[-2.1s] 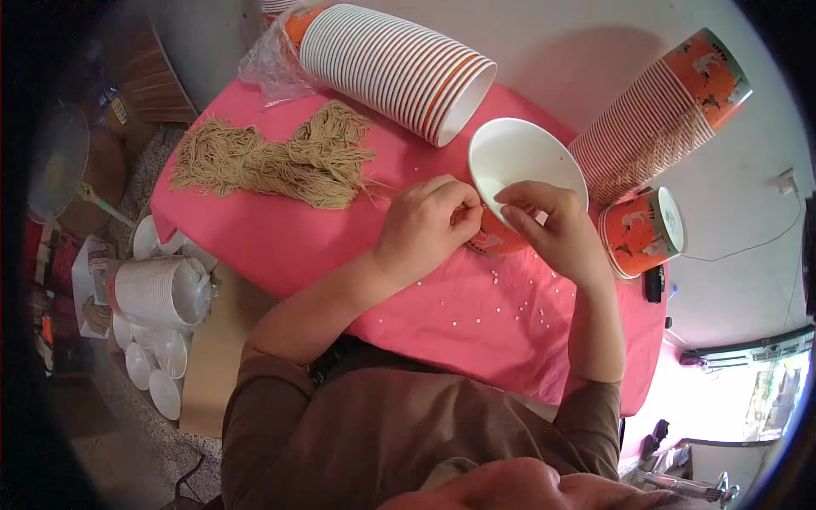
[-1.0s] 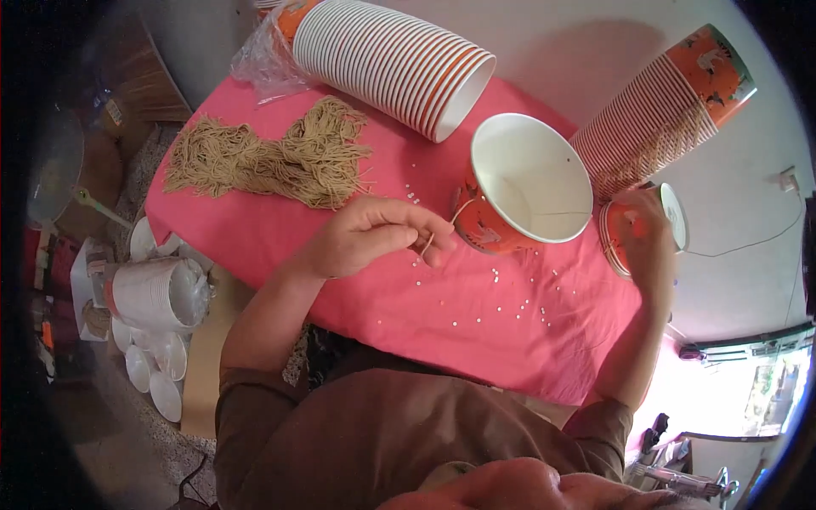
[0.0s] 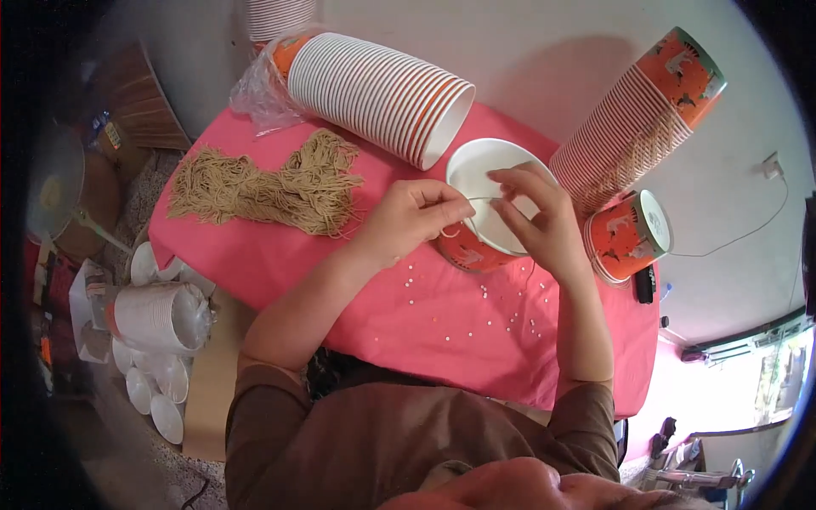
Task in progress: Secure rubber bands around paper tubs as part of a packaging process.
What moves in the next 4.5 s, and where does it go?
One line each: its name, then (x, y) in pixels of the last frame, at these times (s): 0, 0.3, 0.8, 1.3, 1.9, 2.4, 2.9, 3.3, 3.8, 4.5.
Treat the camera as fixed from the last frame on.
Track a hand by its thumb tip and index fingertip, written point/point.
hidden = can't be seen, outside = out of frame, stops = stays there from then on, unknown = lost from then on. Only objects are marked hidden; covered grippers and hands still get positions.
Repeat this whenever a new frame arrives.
single piece of tan twine: (482, 199) (477, 198) (484, 228) (466, 266) (464, 252) (470, 266) (470, 260) (467, 253) (468, 256) (456, 248)
left hand: (465, 205)/(472, 210) (453, 193)/(462, 203) (458, 218)/(464, 216) (464, 231)/(467, 225) (456, 218)/(451, 213) (442, 209)/(447, 213) (445, 209)/(451, 214) (453, 217)/(460, 214) (459, 219)/(462, 217) (443, 266)/(445, 270)
right hand: (497, 202)/(498, 190) (481, 237)/(489, 219) (505, 226)/(512, 215) (475, 225)/(486, 216) (462, 206)/(473, 226) (461, 233)/(464, 214) (468, 222)/(474, 213) (482, 224)/(489, 216) (500, 235)/(506, 231) (453, 291)/(447, 281)

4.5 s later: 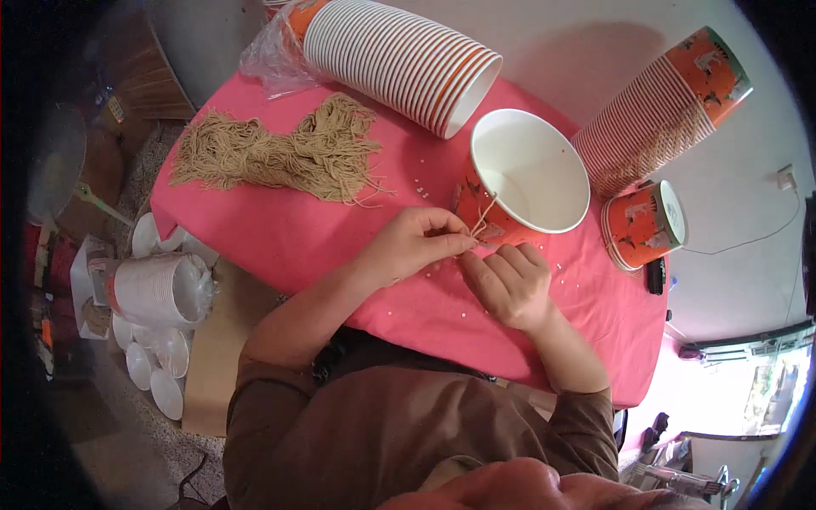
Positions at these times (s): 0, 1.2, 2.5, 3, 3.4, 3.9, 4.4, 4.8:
orange paper tub with white interior: (524, 178) (527, 180) (555, 173) (545, 166) (550, 179) (545, 177) (545, 177) (563, 178)
single piece of tan twine: (482, 222) (453, 257) (577, 216) (609, 198) (606, 200) (606, 192) (591, 189) (542, 185)
left hand: (467, 240)/(469, 244) (485, 201)/(484, 203) (526, 256)/(549, 233) (528, 187)/(515, 173) (531, 156)/(537, 155) (547, 252)/(552, 267) (520, 255)/(520, 257) (529, 242)/(529, 233)
right hand: (476, 267)/(472, 255) (447, 305)/(443, 296) (609, 243)/(598, 251) (662, 248)/(638, 254) (639, 226)/(620, 233) (635, 209)/(616, 215) (602, 199)/(600, 195) (552, 252)/(549, 225)

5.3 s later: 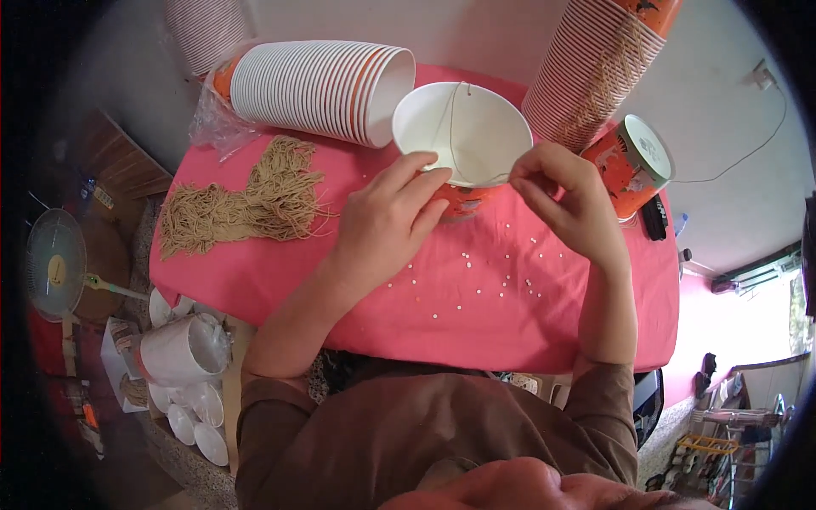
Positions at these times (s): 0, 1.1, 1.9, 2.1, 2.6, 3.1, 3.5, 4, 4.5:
orange paper tub with white interior: (462, 148) (504, 165) (494, 157) (490, 159) (485, 159) (483, 157) (477, 160) (476, 160) (484, 160)
single piece of tan twine: (459, 168) (504, 155) (506, 134) (466, 175) (460, 165) (452, 163) (468, 166) (451, 174) (449, 168)
left hand: (436, 200)/(441, 178) (437, 241)/(448, 224) (448, 196)/(444, 185) (402, 158)/(404, 156) (449, 164)/(454, 161) (441, 166)/(454, 169) (443, 179)/(450, 170) (439, 181)/(450, 175) (444, 178)/(440, 171)
right hand: (521, 187)/(522, 178) (479, 230)/(475, 222) (479, 202)/(469, 190) (498, 175)/(493, 164) (479, 163)/(472, 154) (474, 174)/(462, 158) (494, 158)/(498, 148) (458, 170)/(464, 162) (455, 168)/(465, 171)

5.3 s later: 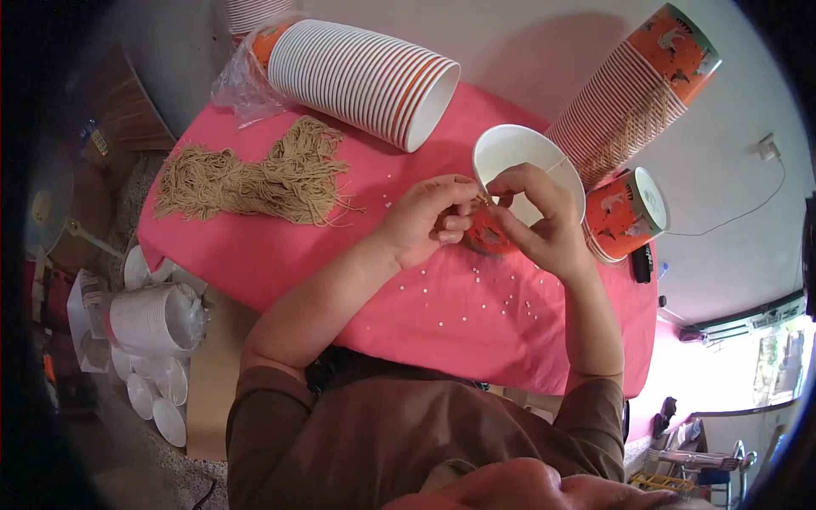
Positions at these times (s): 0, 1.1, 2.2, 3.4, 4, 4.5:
orange paper tub with white interior: (523, 187) (520, 186) (512, 184) (486, 163) (485, 163) (524, 193)
single piece of tan twine: (488, 201) (512, 198) (501, 199) (485, 178) (511, 194) (502, 203)
left hand: (467, 188)/(472, 193) (475, 210)/(480, 204) (463, 228)/(464, 227) (456, 218)/(461, 208) (504, 238)/(517, 240) (499, 213)/(503, 215)
right hand: (496, 210)/(499, 194) (503, 230)/(510, 218) (492, 253)/(490, 235) (506, 185)/(487, 162) (530, 198)/(519, 169) (524, 232)/(518, 191)

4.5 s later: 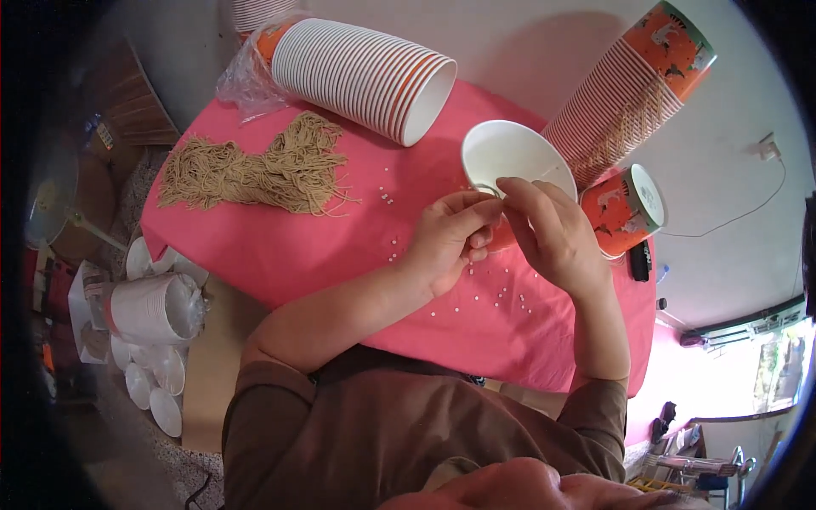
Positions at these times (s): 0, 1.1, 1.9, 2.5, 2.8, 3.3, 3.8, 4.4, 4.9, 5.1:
orange paper tub with white interior: (514, 181) (512, 197) (503, 198) (482, 199) (483, 199) (482, 203) (483, 200) (499, 192) (512, 194) (512, 191)
single piece of tan twine: (492, 190) (478, 188) (478, 181) (474, 170) (475, 171) (471, 174) (473, 172) (469, 189) stops
left hand: (490, 201)/(494, 203) (465, 244)/(472, 246) unknown
right hand: (514, 219)/(506, 177) (484, 228)/(492, 190) (494, 200)/(494, 182) (492, 185)/(488, 163) (493, 185)/(488, 163) (492, 187)/(486, 165) (493, 189)/(488, 164) (495, 206)/(497, 172) (482, 233)/(477, 196) (483, 232)/(479, 202)

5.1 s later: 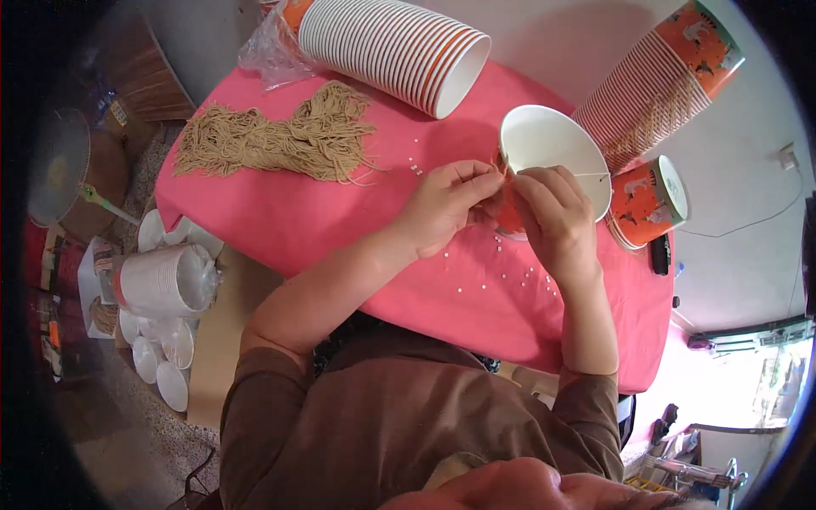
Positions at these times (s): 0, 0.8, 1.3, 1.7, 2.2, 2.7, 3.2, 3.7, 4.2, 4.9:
orange paper tub with white interior: (551, 168) (547, 161) (546, 158) (543, 148) (544, 139) (544, 139) (545, 142) (564, 154) (561, 149) (548, 178)
single piece of tan twine: (507, 167) (504, 156) (509, 160) (531, 171) (505, 160) (507, 168) (541, 191) (543, 192) (507, 176) (547, 172)
left hand: (494, 174)/(501, 180) (491, 173)/(498, 182) (487, 158)/(491, 158) (492, 151)/(493, 161) (492, 170)/(493, 179) (496, 180)/(499, 183) (498, 153)/(496, 161) (516, 152)/(514, 158) (508, 152)/(504, 153) (486, 144)/(491, 138)
right hand: (519, 207)/(518, 176) (517, 196)/(516, 181) (525, 200)/(520, 182) (564, 199)/(566, 190) (515, 215)/(520, 187) (510, 207)/(514, 192) (510, 221)/(503, 200) (506, 223)/(498, 203) (515, 228)/(507, 213) (576, 257)/(598, 199)

